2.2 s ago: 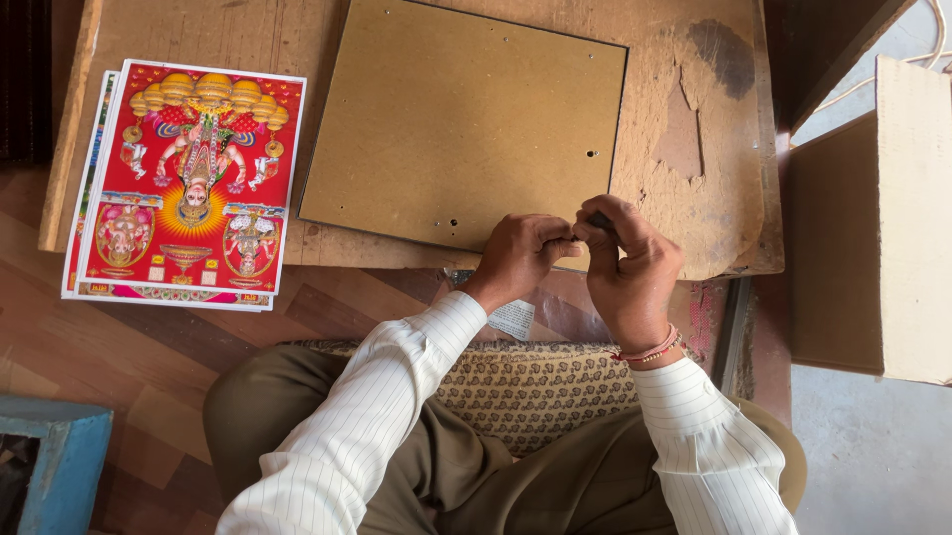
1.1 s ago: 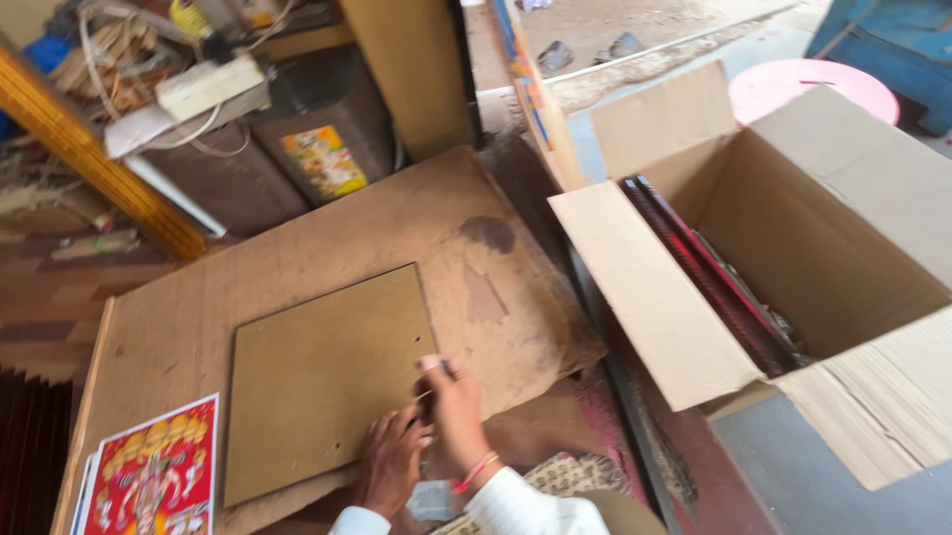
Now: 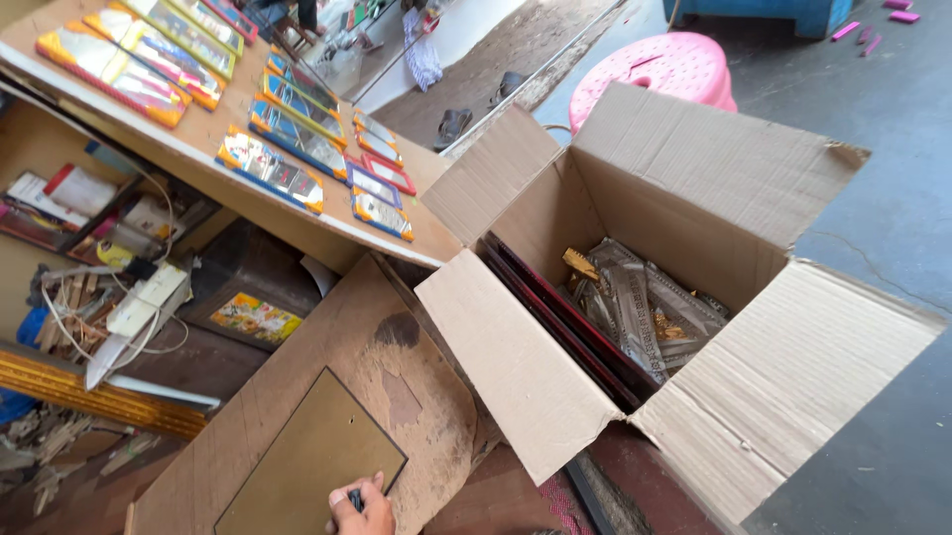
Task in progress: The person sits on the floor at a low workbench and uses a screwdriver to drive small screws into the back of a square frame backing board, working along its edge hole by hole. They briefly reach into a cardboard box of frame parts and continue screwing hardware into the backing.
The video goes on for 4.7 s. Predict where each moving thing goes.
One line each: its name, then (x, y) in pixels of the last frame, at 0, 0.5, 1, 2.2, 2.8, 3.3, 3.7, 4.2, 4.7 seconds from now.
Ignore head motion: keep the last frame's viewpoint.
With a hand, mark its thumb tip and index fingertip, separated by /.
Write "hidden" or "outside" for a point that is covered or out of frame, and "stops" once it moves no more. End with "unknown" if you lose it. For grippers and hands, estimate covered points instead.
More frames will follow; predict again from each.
square brown backing board: (309, 467) (311, 465) (336, 487) (303, 484) (316, 479) (312, 485) (315, 488) (286, 498) (286, 498)
black-handled screwdriver: (354, 501) (403, 485) (438, 502) outside (473, 531) outside (442, 532) outside (415, 531)
left hand: (343, 457)/(373, 446) (371, 454)/(378, 455) outside outside outside outside outside outside outside
right hand: (323, 480)/(329, 486) (380, 452)/(400, 448) (427, 475)/(433, 486) outside outside outside outside outside outside/(403, 528)

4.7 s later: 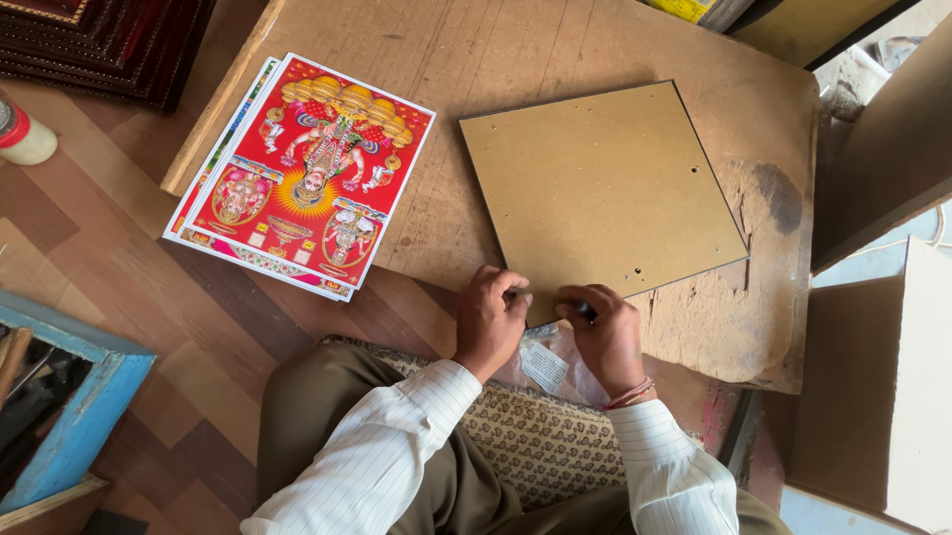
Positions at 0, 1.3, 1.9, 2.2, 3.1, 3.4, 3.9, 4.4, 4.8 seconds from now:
black-handled screwdriver: (574, 308) (596, 295) (594, 284) (586, 281) (585, 283) (590, 285) (587, 283) (596, 285) (609, 287)
left hand: (528, 295)/(522, 285) (539, 288)/(533, 292) (568, 291)/(569, 284) (569, 295)/(570, 288) (565, 298)/(568, 288) (568, 298)/(571, 288) (568, 297)/(569, 289) (572, 298)/(580, 293) (583, 302)/(584, 293)
right hand: (564, 306)/(566, 293) (595, 292)/(620, 255) (586, 289)/(613, 253) (577, 289)/(602, 252) (580, 290)/(597, 258) (588, 289)/(599, 265) (583, 289)/(598, 262) (583, 288)/(602, 268) (583, 281)/(611, 281)

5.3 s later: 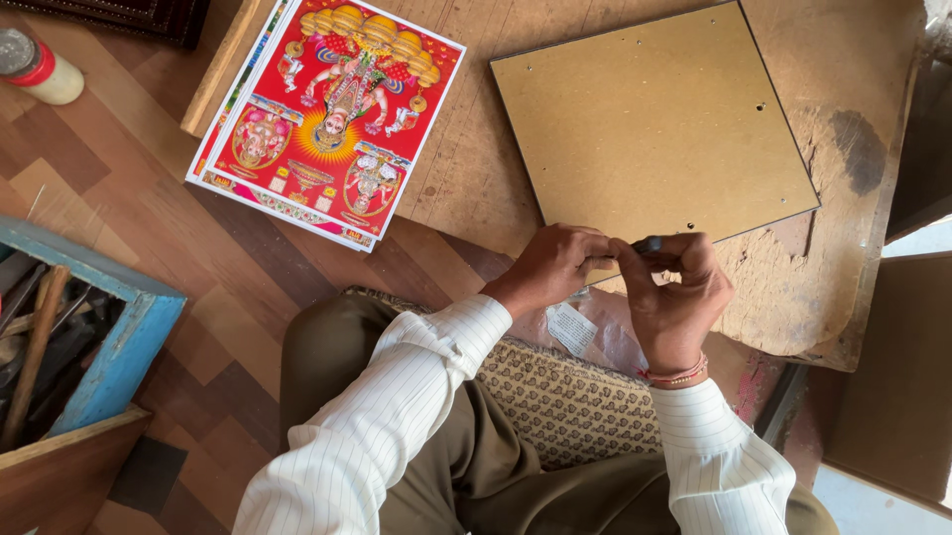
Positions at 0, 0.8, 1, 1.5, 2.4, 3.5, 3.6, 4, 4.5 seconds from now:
left hand: (612, 262)/(620, 255) (627, 261)/(610, 257) (621, 262)/(614, 253) (624, 261)/(618, 251) (621, 264)/(621, 253) (635, 261)/(632, 254) (634, 262)/(631, 256) (633, 267)/(626, 260) (630, 269)/(624, 262)
right hand: (619, 242)/(649, 246) (641, 233)/(639, 212) (633, 237)/(642, 220) (637, 234)/(646, 202) (620, 242)/(642, 239) (628, 241)/(648, 224) (632, 241)/(650, 208) (633, 244)/(636, 211) (634, 250)/(637, 222)

